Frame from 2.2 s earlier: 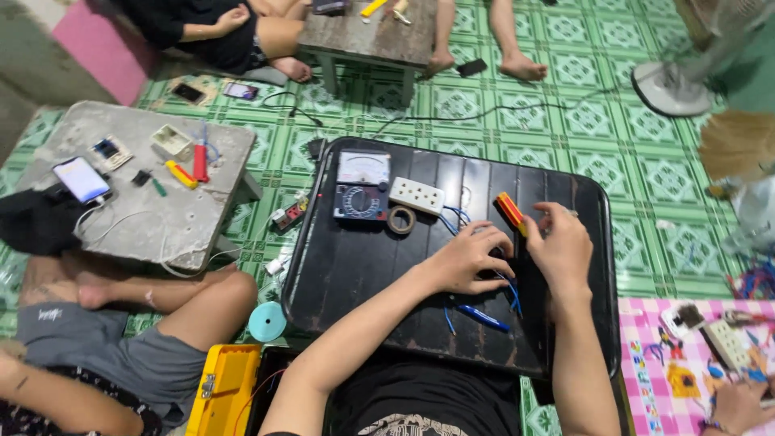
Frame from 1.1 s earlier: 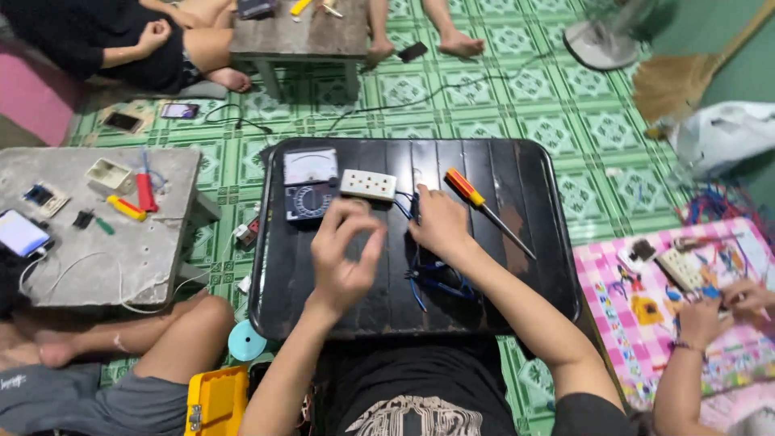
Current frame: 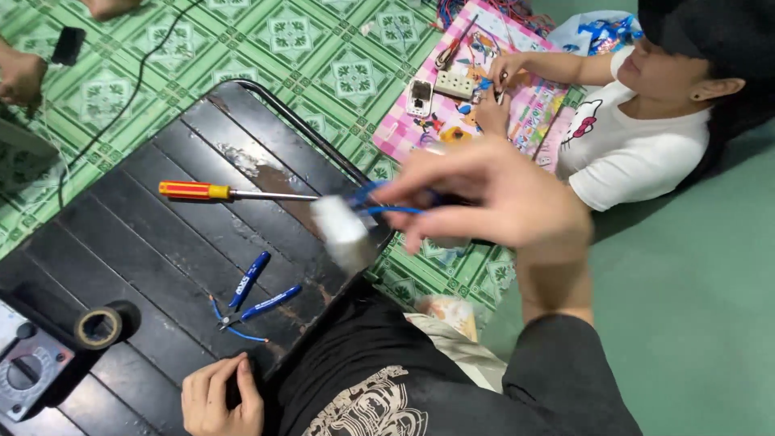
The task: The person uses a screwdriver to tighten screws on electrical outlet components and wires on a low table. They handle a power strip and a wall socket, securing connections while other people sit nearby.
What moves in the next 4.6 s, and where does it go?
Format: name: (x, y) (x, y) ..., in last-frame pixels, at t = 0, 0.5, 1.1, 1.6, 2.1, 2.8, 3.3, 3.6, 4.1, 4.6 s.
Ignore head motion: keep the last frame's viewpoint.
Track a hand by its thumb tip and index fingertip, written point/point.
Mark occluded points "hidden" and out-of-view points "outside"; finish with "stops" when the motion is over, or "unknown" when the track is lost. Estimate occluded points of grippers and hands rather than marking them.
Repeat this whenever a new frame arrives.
white power strip with blue wires and black plug: (343, 233) (474, 155) (469, 119) (452, 104) (461, 125) stops
cream three-socket outlet with blue wires: (457, 84) (457, 84) (457, 84) (457, 84) (468, 84) (503, 24) (393, 134) (193, 356) (148, 353) (190, 321)
open white socket with exposed contacts: hidden hidden hidden hidden hidden hidden hidden (422, 167) (422, 167) (349, 248)
left hand: (242, 362)/(240, 360) (239, 358)/(239, 354) (239, 356)/(239, 351) (228, 365)/(229, 361) (234, 373)/(234, 369) (235, 357)/(238, 356) (237, 362)/(236, 358) (226, 369)/(190, 363) (210, 333)/(166, 296) (232, 304)/(204, 274)
right hand: (422, 237)/(383, 204) (506, 155)/(492, 146) (476, 164)/(482, 149) (492, 106)/(493, 97) (482, 102)/(485, 82) (510, 59)/(522, 10) (449, 145)/(429, 70) (265, 321)/(223, 286) (241, 315)/(192, 290) (368, 270)/(351, 226)

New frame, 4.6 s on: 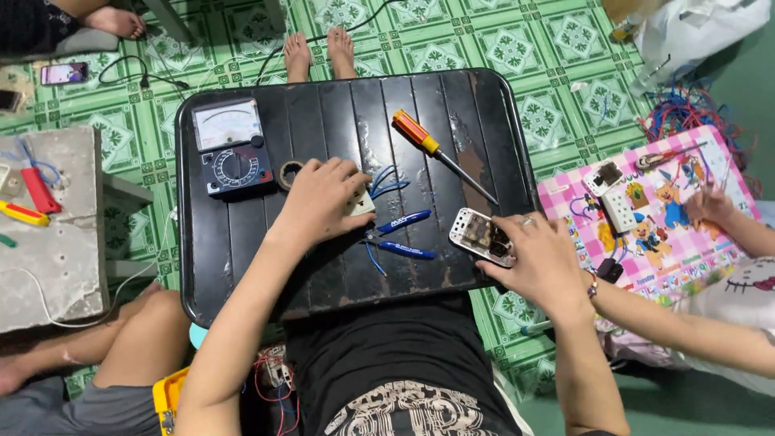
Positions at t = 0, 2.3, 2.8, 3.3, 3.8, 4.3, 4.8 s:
red and yellow screwdriver: (435, 149) (435, 149) (435, 149) (442, 133) (479, 78) (424, 121) (409, 127)
cream three-socket outlet with blue wires: (360, 202) (354, 195) (354, 195) (354, 195) (363, 190) (377, 186) (378, 182)
open white socket with exposed contacts: (484, 236) (447, 211) stops
right hand: (485, 264)/(496, 221) (491, 117)/(492, 101) (456, 132)/(456, 119) (440, 143)/(450, 128) (482, 89)/(466, 66) (414, 136)/(419, 108) (399, 143)/(407, 111)

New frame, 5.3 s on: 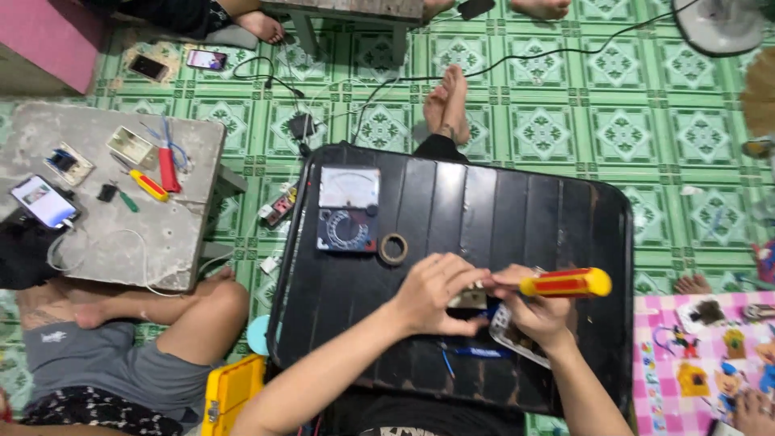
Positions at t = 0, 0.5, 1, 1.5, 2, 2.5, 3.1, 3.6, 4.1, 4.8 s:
red and yellow screwdriver: (530, 287) (539, 263) (522, 260) (509, 250) (489, 268) (498, 259) (507, 296) (506, 295) (517, 287) (518, 280)
cream three-socket outlet with blue wires: (464, 297) (457, 282) (457, 282) (457, 282) (462, 291) (475, 293) (468, 295) (462, 289) (466, 289) (469, 296)
left hand: (487, 322)/(489, 270) (411, 289)/(421, 265) (301, 242)/(294, 249) (298, 236)/(291, 248) (474, 302)/(473, 270) (483, 279)/(485, 279) (480, 288)/(486, 295) (484, 290)/(480, 296) (486, 298)/(478, 292) (489, 287)/(493, 288)
right hand: (494, 288)/(492, 277) (510, 274)/(507, 255) (496, 271)/(493, 263) (488, 260)/(484, 257) (483, 274)/(487, 272) (478, 267)/(494, 264) (496, 302)/(500, 284) (509, 305)/(492, 288) (516, 302)/(523, 276) (517, 288)/(522, 258)

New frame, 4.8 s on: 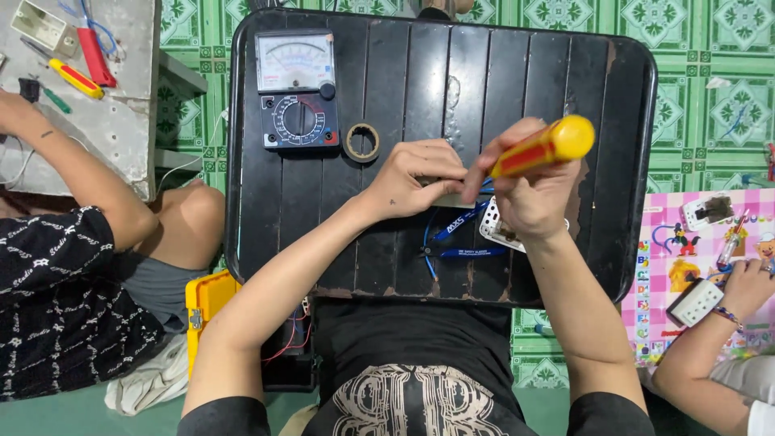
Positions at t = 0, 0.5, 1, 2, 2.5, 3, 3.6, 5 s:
red and yellow screwdriver: (501, 166) (509, 156) (489, 175) (520, 146) (512, 160) (512, 171) (490, 164) (476, 161)
left hand: (469, 180)/(472, 182) (472, 186)/(467, 185) (474, 192)/(457, 189) (470, 179)/(475, 185) (472, 183)/(465, 184) (473, 191)/(463, 181) (468, 183)/(459, 182) (462, 182)/(453, 180)
right hand: (499, 178)/(511, 138) (511, 183)/(503, 152) (504, 175)/(483, 148) (558, 132)/(518, 146) (599, 167)/(530, 113) (602, 191)/(543, 135) (459, 170)/(462, 145) (457, 180)/(463, 169)

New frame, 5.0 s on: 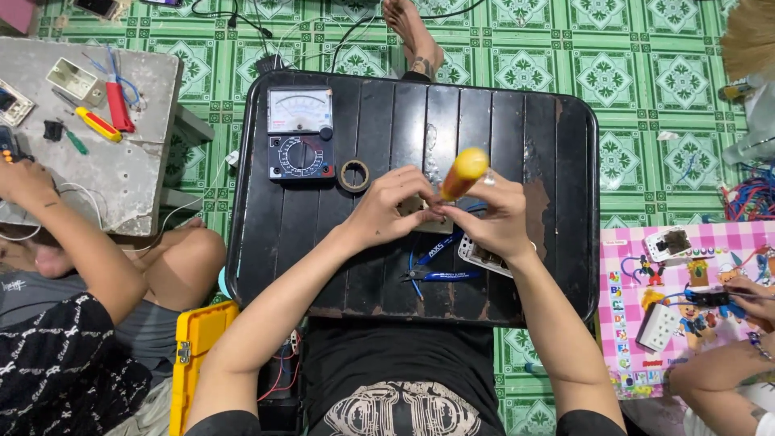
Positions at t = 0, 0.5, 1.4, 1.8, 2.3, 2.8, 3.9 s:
red and yellow screwdriver: (452, 190) (458, 190) (469, 197) (460, 196) (468, 195) (470, 187) (515, 164)
left hand: (442, 209)/(435, 207) (448, 211)/(433, 208) (446, 215)/(446, 209) (444, 219)/(445, 205) (438, 212)/(449, 197) (439, 209)/(455, 187) (416, 175)/(424, 155)
right hand: (438, 207)/(442, 196) (438, 204)/(440, 193) (439, 210)/(449, 195) (442, 208)/(450, 197) (445, 206)/(452, 196) (451, 201)/(459, 188) (478, 181)/(484, 166)

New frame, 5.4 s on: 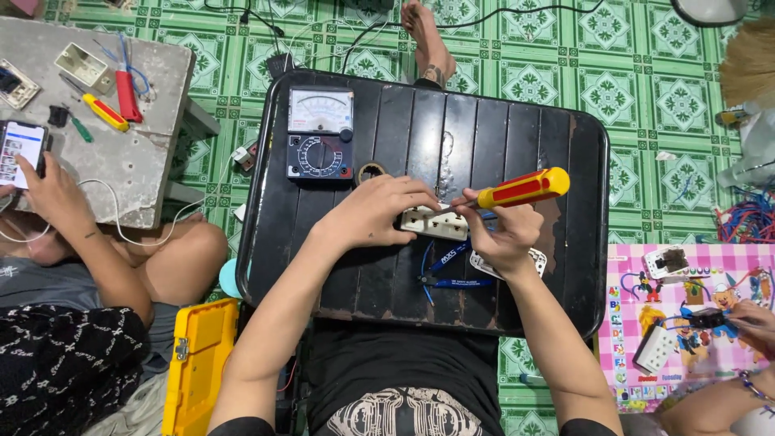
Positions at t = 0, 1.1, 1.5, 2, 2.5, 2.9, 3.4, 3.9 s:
red and yellow screwdriver: (488, 199) (460, 196) (464, 202) (489, 190) (483, 188) (458, 186) (465, 195) (468, 191)
left hand: (410, 237)/(430, 209) (433, 225)/(443, 212) (420, 241)/(444, 204) (419, 237)/(444, 203) (419, 237)/(438, 210) (422, 237)/(435, 208) (421, 233)/(437, 204) (430, 238)/(444, 203)
right hand: (457, 201)/(463, 193) (453, 197)/(480, 170) (464, 205)/(489, 182) (486, 209)/(525, 141) (525, 192)/(487, 159) (510, 171)/(443, 199) (521, 184)/(454, 187) (512, 191)/(466, 158)

